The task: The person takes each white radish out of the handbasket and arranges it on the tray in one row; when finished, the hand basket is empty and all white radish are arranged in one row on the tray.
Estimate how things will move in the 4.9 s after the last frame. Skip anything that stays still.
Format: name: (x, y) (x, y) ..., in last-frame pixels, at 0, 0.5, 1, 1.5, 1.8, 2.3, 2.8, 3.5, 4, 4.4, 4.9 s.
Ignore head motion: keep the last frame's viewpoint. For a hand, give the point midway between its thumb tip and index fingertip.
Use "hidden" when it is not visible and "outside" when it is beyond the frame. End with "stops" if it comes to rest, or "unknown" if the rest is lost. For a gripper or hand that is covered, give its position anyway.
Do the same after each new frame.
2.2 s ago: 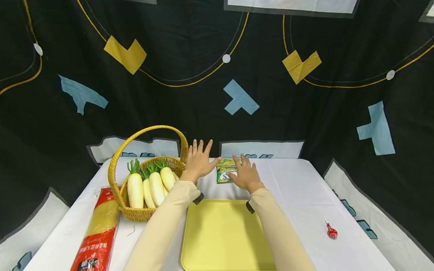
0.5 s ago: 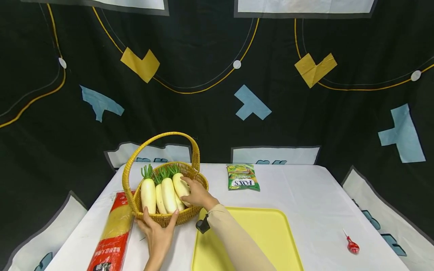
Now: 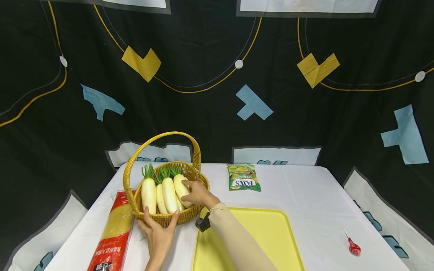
white radish with green top: (182, 188) (182, 188) (183, 186) (195, 181) (208, 185) (219, 212) (213, 233) (206, 243) (209, 243) (208, 250) (208, 250)
right hand: (177, 189) (177, 188) (180, 184) (192, 179) (205, 184) (217, 209) (211, 231) (204, 237) (206, 232) (211, 208) (191, 182)

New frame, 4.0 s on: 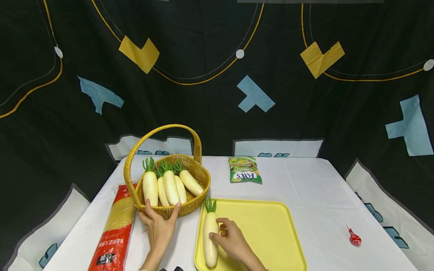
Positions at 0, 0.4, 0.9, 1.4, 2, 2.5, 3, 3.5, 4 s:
white radish with green top: (171, 187) (171, 187) (171, 187) (171, 187) (171, 187) (170, 187) (172, 187) (177, 183) (203, 183)
right hand: (208, 225) (212, 201) (192, 176) (171, 179) (166, 184) (164, 187) (167, 185) (173, 179) (200, 179)

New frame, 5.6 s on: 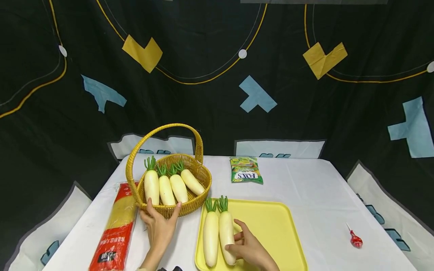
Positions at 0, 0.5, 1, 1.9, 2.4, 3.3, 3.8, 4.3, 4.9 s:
white radish with green top: (192, 182) (192, 182) (192, 182) (192, 182) (192, 182) (189, 180) (189, 179) (188, 175) (204, 172)
right hand: (224, 231) (227, 226) (228, 219) (196, 171) (184, 177) (185, 182) (185, 182) (185, 173) (205, 172)

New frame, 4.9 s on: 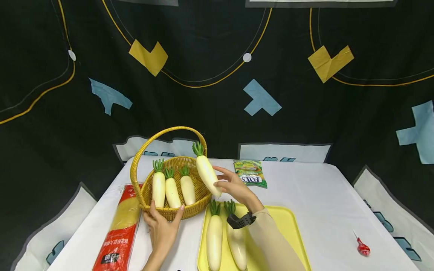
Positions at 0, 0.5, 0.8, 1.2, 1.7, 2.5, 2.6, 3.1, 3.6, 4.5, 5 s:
white radish with green top: (207, 175) (239, 199) (250, 217) (253, 231) (251, 236) (251, 237) (247, 228) stops
right hand: (209, 175) (238, 198) (247, 214) (250, 228) (246, 235) (246, 231) (247, 229) (236, 199) (203, 180) (181, 183) (180, 188)

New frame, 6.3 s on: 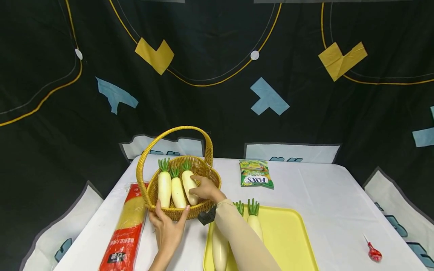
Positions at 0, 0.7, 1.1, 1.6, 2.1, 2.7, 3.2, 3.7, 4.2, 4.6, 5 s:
white radish with green top: (190, 187) (197, 177) (222, 183) (262, 210) (274, 236) (270, 238) stops
right hand: (186, 183) (194, 175) (222, 181) (260, 207) (271, 230) (264, 233) (266, 230) (258, 212) (225, 184) (195, 179) (182, 181)

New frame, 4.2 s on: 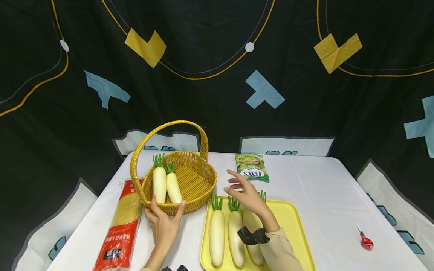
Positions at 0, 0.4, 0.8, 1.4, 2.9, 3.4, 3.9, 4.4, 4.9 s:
white radish with green top: (174, 188) (174, 188) (174, 188) (174, 188) (173, 187) (174, 187) (174, 185) (176, 178) (193, 174)
right hand: (221, 179) (191, 175) (177, 177) (172, 184) (167, 190) (169, 189) (169, 185) (173, 178) (192, 174)

